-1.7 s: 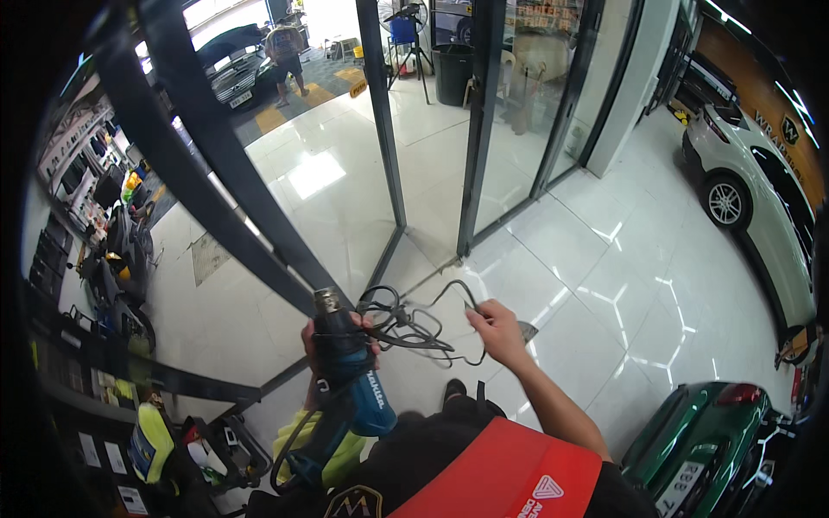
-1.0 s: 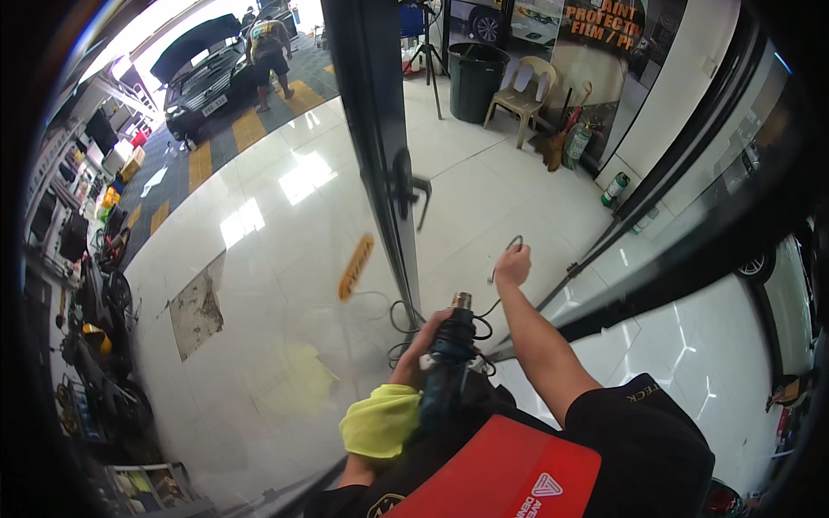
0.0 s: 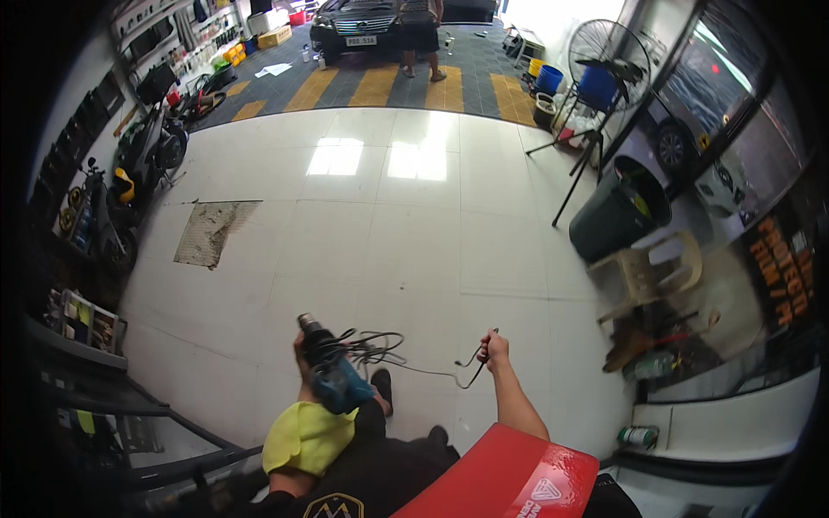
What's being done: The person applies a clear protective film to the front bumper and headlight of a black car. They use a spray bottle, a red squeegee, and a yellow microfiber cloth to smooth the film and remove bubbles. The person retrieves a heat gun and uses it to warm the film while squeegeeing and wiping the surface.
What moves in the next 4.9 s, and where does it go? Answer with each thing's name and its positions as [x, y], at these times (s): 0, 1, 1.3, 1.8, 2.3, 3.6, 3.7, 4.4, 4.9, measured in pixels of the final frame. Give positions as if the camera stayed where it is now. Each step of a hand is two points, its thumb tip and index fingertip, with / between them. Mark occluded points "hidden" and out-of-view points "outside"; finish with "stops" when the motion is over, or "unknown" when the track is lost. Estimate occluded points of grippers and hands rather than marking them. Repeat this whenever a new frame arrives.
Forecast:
teal Makita heat gun: [332, 369] [243, 128] [255, 94] [286, 35] [256, 36] [189, 62] [188, 57] [169, 71] hidden
black extension cord: [382, 352] [268, 86] [271, 75] [270, 45] [263, 24] [208, 65] [206, 60] [168, 66] [167, 86]
yellow microfiber cloth: [307, 438] [240, 148] [245, 108] [265, 54] [241, 48] [187, 62] [183, 60] [163, 75] [166, 101]
left hand: [285, 342]/[311, 339] [221, 125]/[235, 120] [243, 90]/[257, 86] [281, 31]/[285, 32] [252, 33]/[259, 31] [183, 64]/[188, 62] [185, 58]/[190, 56] [165, 74]/[171, 72] [172, 103]/[175, 106]
right hand: [489, 326]/[482, 336] [442, 26]/[439, 25] [396, 12]/[395, 12] outside outside [220, 52]/[220, 54] [207, 55]/[207, 60] [162, 62]/[162, 64] [152, 89]/[154, 90]

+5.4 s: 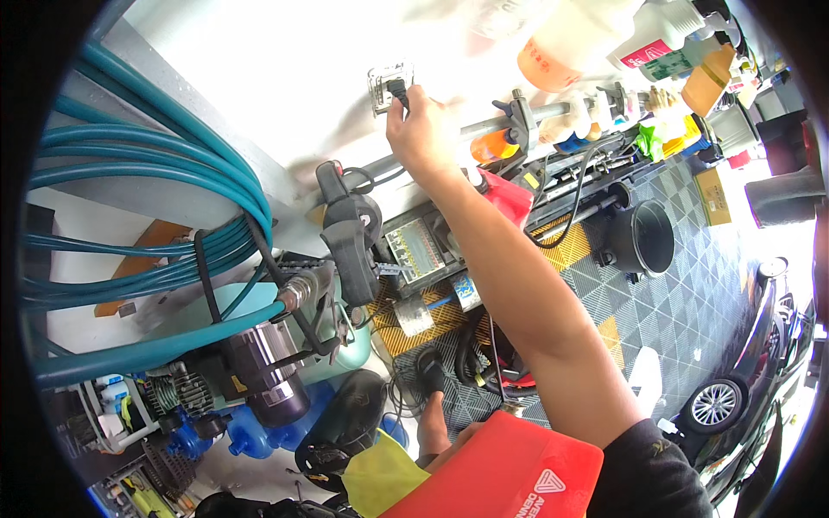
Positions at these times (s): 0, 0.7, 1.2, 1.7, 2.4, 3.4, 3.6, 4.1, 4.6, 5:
teal Makita heat gun: hidden [481, 462] outside outside outside [686, 517] [693, 509] [701, 517] outside outside
black extension cord: [494, 343] [553, 490] [560, 508] stops
yellow microfiber cloth: [383, 475] [408, 504] outside outside outside [696, 512] [700, 503] [718, 506] [711, 515] outside
left hand: [448, 402]/[436, 394] [468, 419]/[496, 408] [559, 475]/[555, 477] outside/[667, 517] outside outside/[691, 511] [700, 506]/[701, 499] [711, 517]/[711, 514] outside outside
right hand: [398, 103]/[409, 104] [533, 214]/[532, 199] outside outside outside outside outside outside outside outside

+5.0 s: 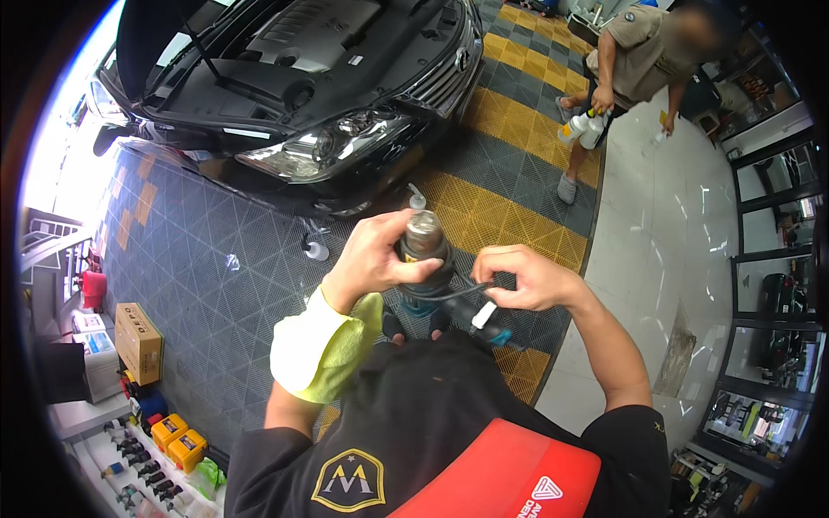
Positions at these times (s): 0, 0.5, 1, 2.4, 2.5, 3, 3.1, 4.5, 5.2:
teal Makita heat gun: [425, 275] [406, 276] [370, 255] [277, 299] [277, 299] [300, 285] [317, 275] [345, 241] hidden
red squeegee: [505, 477] [505, 477] [505, 477] [318, 165] [318, 166] [349, 170] [360, 192] [266, 172] [266, 179]
yellow microfiber cloth: [324, 344] [321, 325] [311, 336] [245, 345] [244, 344] [266, 334] [287, 325] [320, 283] hidden
left hand: [434, 261]/[423, 227] [404, 228]/[407, 213] [357, 224]/[354, 209] [276, 301]/[272, 293] [275, 300]/[272, 293] [300, 283]/[294, 272] [317, 271]/[311, 261] [345, 232]/[337, 228] unknown
right hand: [492, 293]/[487, 282] [462, 259]/[451, 261] [441, 231]/[419, 217] [286, 179]/[288, 178] [286, 179]/[288, 179] [302, 184]/[307, 182] [308, 199]/[311, 193] [272, 174]/[272, 167] [273, 170]/[275, 161]

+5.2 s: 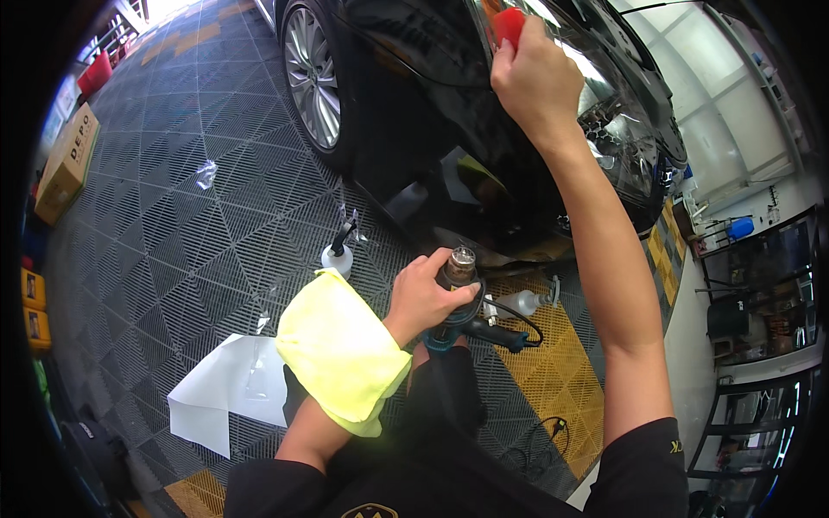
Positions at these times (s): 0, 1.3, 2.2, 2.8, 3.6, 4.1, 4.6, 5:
teal Makita heat gun: hidden [457, 303] [504, 329] [554, 379] [578, 337] [579, 172] [610, 277] [621, 302]
red squeegee: [508, 26] [482, 470] stops
yellow microfiber cloth: hidden [349, 363] [384, 369] [400, 438] [430, 400] [382, 387] [470, 421] [514, 409]
right hand: [505, 41]/[523, 37] [609, 399]/[623, 340] [475, 395]/[468, 397] [573, 392]/[563, 390] [576, 444]/[593, 433] [474, 444]/[476, 441] [538, 459]/[547, 463] [561, 441]/[562, 439]

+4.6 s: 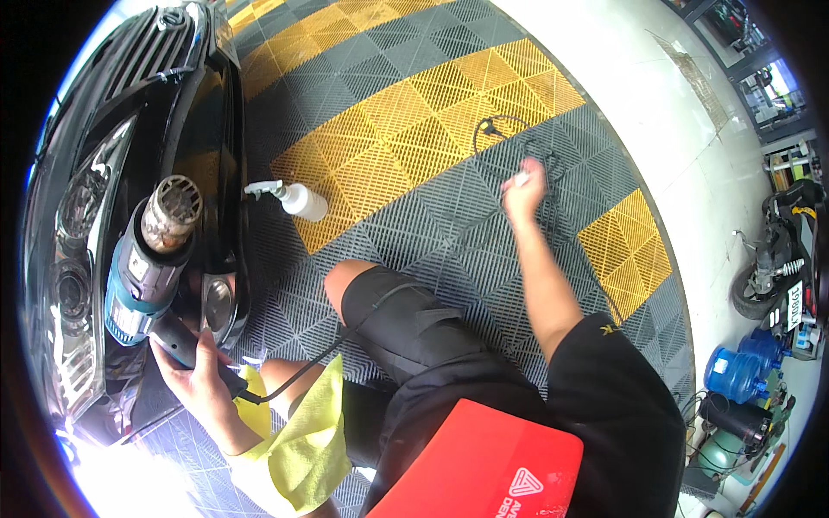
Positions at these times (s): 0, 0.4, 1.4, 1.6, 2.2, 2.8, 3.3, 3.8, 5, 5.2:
teal Makita heat gun: [149, 272] [186, 205] [273, 144] [277, 157] [293, 156] [358, 115] [375, 126] [206, 142] [107, 355] [101, 364]
black extension cord: [528, 166] [528, 166] [528, 166] [528, 155] [511, 154] hidden hidden hidden hidden hidden
yellow microfiber cloth: [298, 447] [281, 416] [290, 271] [285, 277] [289, 318] [366, 391] [326, 459] [364, 394] [339, 388] [333, 390]
left hand: [200, 326]/[177, 315] [223, 274]/[198, 254] [293, 181]/[275, 171] [295, 192]/[279, 182] [313, 193]/[295, 184] [390, 287]/[355, 255] [281, 450]/[266, 436] [370, 430]/[377, 418] [324, 413]/[330, 400] [325, 424]/[330, 405]
right hand: [523, 178]/[531, 168] [501, 145]/[499, 144] [493, 137]/[499, 143] [501, 126]/[505, 131] [501, 118]/[509, 127] [353, 164]/[346, 151] [402, 162]/[384, 159] [245, 198]/[234, 162] [139, 432]/[137, 346] [136, 431]/[130, 358]

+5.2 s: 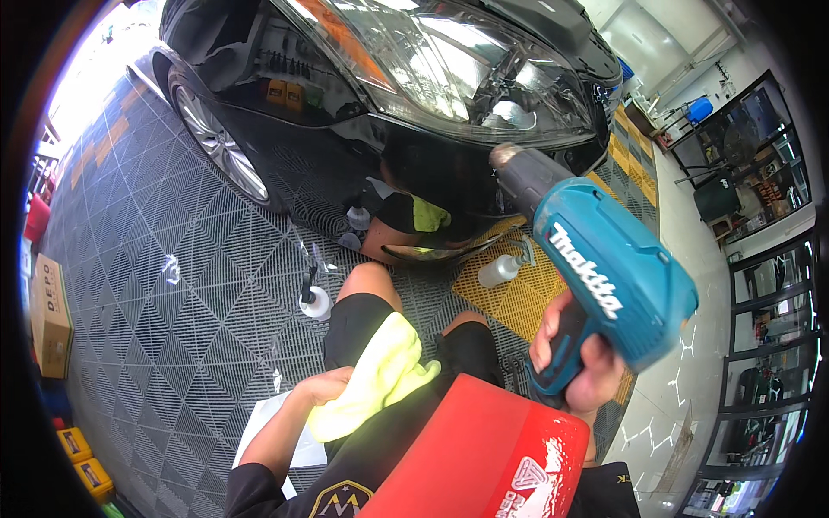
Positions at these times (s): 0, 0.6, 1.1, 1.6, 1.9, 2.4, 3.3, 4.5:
teal Makita heat gun: [598, 259] [570, 293] [320, 332] [292, 284] [349, 258] [280, 271] [262, 282] [252, 289]
red squeegee: [484, 453] [484, 453] [484, 453] [448, 462] [433, 463] [492, 110] [490, 115] [447, 124]
left hand: [368, 396]/[380, 387] [394, 350]/[393, 326] [354, 429]/[359, 340] [322, 377]/[323, 323] [356, 346]/[356, 288] [292, 351]/[307, 295] [277, 367]/[288, 302] [271, 364]/[276, 309]
right hand: [593, 342]/[573, 277] [533, 382]/[524, 324] [380, 429]/[371, 378] [545, 497]/[604, 488] [548, 514]/outside [523, 130]/[520, 109] [525, 135]/[516, 116] [499, 152]/[492, 138]

